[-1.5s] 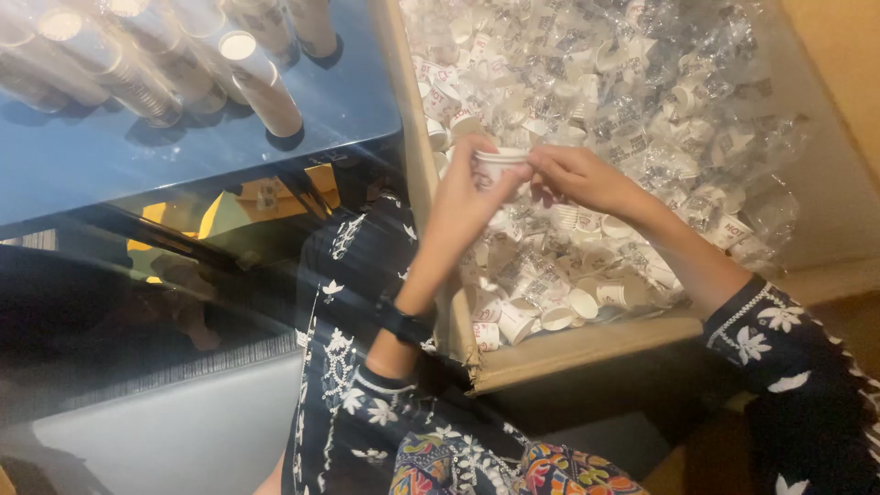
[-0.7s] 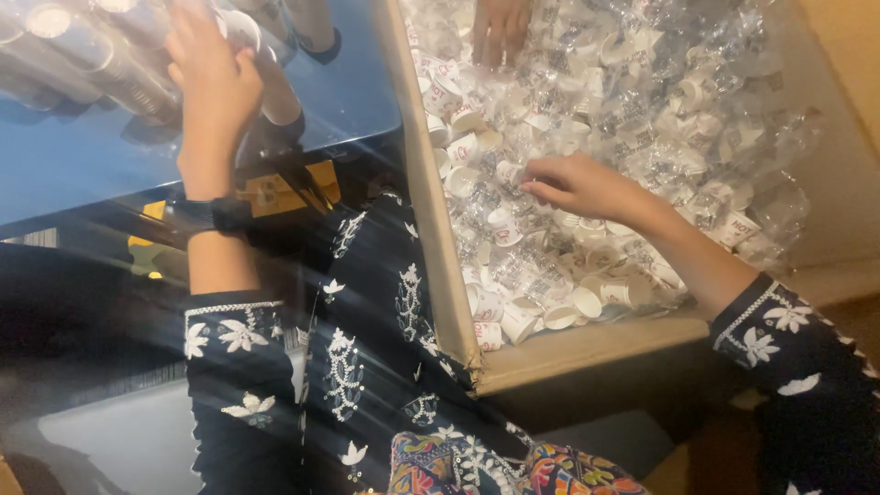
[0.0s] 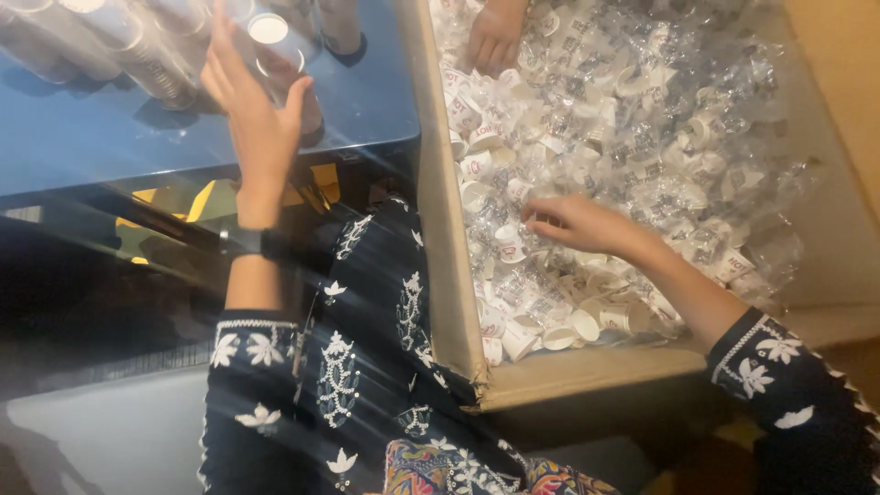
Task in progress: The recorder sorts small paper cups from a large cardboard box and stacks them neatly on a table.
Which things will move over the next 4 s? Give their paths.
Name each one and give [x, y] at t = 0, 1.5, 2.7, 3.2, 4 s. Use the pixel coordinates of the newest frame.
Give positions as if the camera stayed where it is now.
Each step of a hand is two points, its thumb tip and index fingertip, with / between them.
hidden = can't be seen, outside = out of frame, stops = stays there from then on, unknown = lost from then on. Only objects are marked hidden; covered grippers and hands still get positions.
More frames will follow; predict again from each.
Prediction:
clear plastic sleeve: hidden [542, 186] [376, 149] [269, 145] [278, 23]
left hand: [308, 81]/[217, 22] [341, 147]/[332, 105] [338, 156]/[362, 137] [328, 131]/[344, 124] [261, 52]/[266, 71]
right hand: [531, 229]/[527, 222] [456, 144]/[449, 93] [395, 102]/[385, 81] [354, 120]/[347, 100] [315, 59]/[318, 39]

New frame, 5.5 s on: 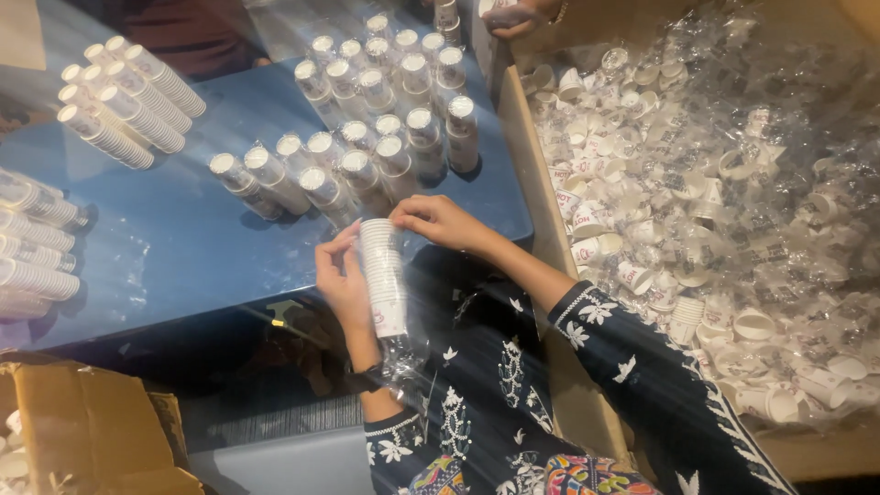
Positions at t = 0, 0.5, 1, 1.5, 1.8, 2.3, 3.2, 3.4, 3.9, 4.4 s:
tall stack of white paper cups: [384, 278] [398, 289] [361, 266] [403, 281] [388, 269] [402, 266] [386, 229] [379, 232] [366, 252] [405, 218]
clear plastic sleeve: [388, 292] [402, 293] [366, 265] [405, 280] [388, 269] [399, 268] [380, 232] [374, 234] [363, 253] [404, 217]
left hand: [353, 245]/[351, 241] [334, 256]/[331, 251] [318, 272]/[281, 249] [398, 281]/[388, 265] [406, 274]/[377, 242] [385, 239]/[380, 222] [387, 264]/[377, 234] [388, 262]/[380, 227] [381, 258]/[368, 258] [392, 289]/[368, 263]
right hand: [397, 223]/[392, 225] [387, 234]/[389, 239] [380, 262]/[372, 248] [381, 265]/[384, 251] [388, 257]/[389, 246] [390, 242]/[386, 231] [392, 244]/[385, 233] [399, 238]/[395, 232] [409, 279]/[371, 218] [412, 202]/[415, 172]

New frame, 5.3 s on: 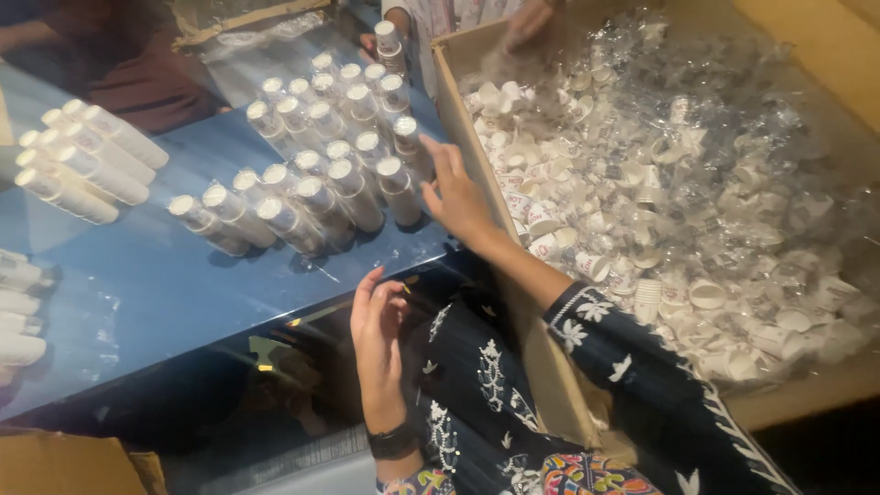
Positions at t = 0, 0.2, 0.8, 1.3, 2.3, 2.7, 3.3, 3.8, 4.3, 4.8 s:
nested white cups with red print: hidden hidden hidden [574, 237] [562, 219] [557, 212] [556, 206] [563, 225] [559, 223] [557, 216]
left hand: [385, 289]/[383, 268] [482, 256]/[490, 242] [567, 248]/[552, 198] [593, 248]/[559, 224] [581, 229]/[545, 206] [561, 227]/[553, 192] [565, 218]/[541, 196] [575, 239]/[547, 224] [569, 236]/[544, 225] [570, 223]/[544, 205]
right hand: [423, 187]/[423, 138] [519, 190]/[507, 184] [566, 197]/[566, 191] [591, 263]/[598, 269] [567, 250]/[552, 221] [581, 283]/[564, 258] [559, 268]/[570, 258] [569, 185]/[569, 170] [555, 218]/[575, 207] [552, 211]/[580, 195]

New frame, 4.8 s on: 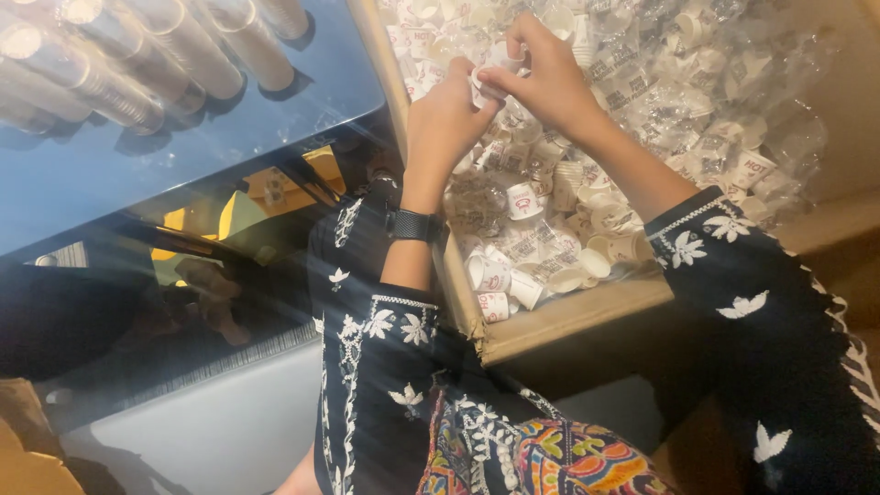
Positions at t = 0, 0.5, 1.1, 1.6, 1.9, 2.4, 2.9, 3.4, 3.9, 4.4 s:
nested white cups with red print: [487, 87] [484, 101] [482, 87] [486, 93] [481, 73] [480, 55] [481, 57] [480, 67] stops
left hand: [502, 96]/[470, 70] [498, 113]/[473, 83] [479, 107]/[466, 77] [490, 133]/[472, 83] [502, 95]/[464, 71] [492, 80]/[460, 51] [496, 82]/[460, 12] [480, 93]/[470, 46] [474, 94]/[465, 51] [473, 97]/[463, 51]
right hand: [481, 79]/[517, 56] [488, 79]/[493, 108] [532, 78]/[538, 64] [472, 115]/[474, 89] [480, 60]/[476, 45] [501, 83]/[490, 80] [487, 163]/[477, 159] [505, 130]/[484, 100] [516, 119]/[513, 120] [543, 30]/[553, 44]

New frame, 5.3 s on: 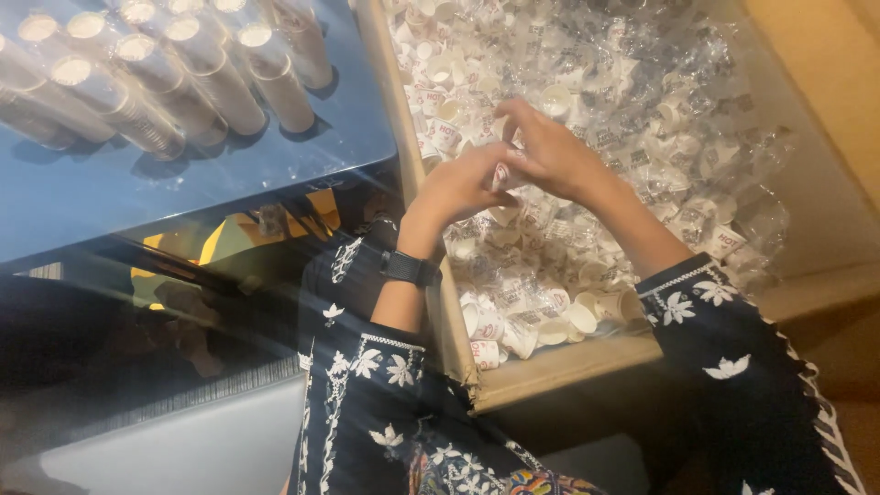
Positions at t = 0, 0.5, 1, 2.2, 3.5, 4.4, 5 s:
nested white cups with red print: [503, 172] [501, 138] [508, 149] [510, 148] [517, 156] [515, 156] [513, 147]
left hand: [515, 204]/[505, 149] [517, 160]/[492, 121] [518, 171]/[498, 133] [524, 172]/[493, 142] [524, 187]/[504, 147] [516, 182]/[504, 138] [521, 178]/[498, 142]
right hand: [492, 167]/[501, 111] [657, 86]/[676, 80] [503, 191]/[498, 178] [593, 71]/[574, 74] [527, 128]/[517, 144] [556, 196]/[560, 195] [533, 150]/[518, 111]

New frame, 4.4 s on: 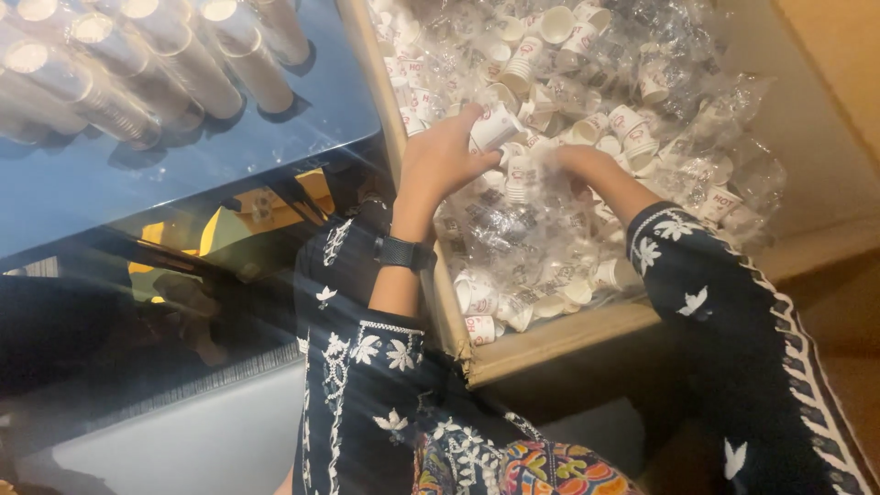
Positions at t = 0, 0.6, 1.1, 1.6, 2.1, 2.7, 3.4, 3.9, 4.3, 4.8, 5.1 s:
nested white cups with red print: [494, 128] [491, 118] [485, 112] [481, 115] [493, 124] [491, 116] [489, 119] [488, 103] [492, 106] [492, 111] [482, 118]
left hand: [497, 155]/[482, 111] [502, 151]/[476, 115] [509, 128]/[475, 105] [500, 133]/[466, 111] [499, 154]/[467, 117] [496, 146]/[476, 104] [502, 152]/[474, 109] [507, 125]/[468, 99] [507, 131]/[468, 102] [509, 138]/[469, 109] [508, 141]/[461, 110]
right hand: [544, 168]/[548, 166] [510, 119]/[492, 79] [531, 72]/[525, 54] [566, 181]/[578, 160] [519, 143]/[500, 110] [541, 115]/[541, 106] [540, 35]/[547, 48] [536, 47]/[531, 61] [538, 142]/[532, 119] [528, 108]/[496, 73] [511, 102]/[475, 74]

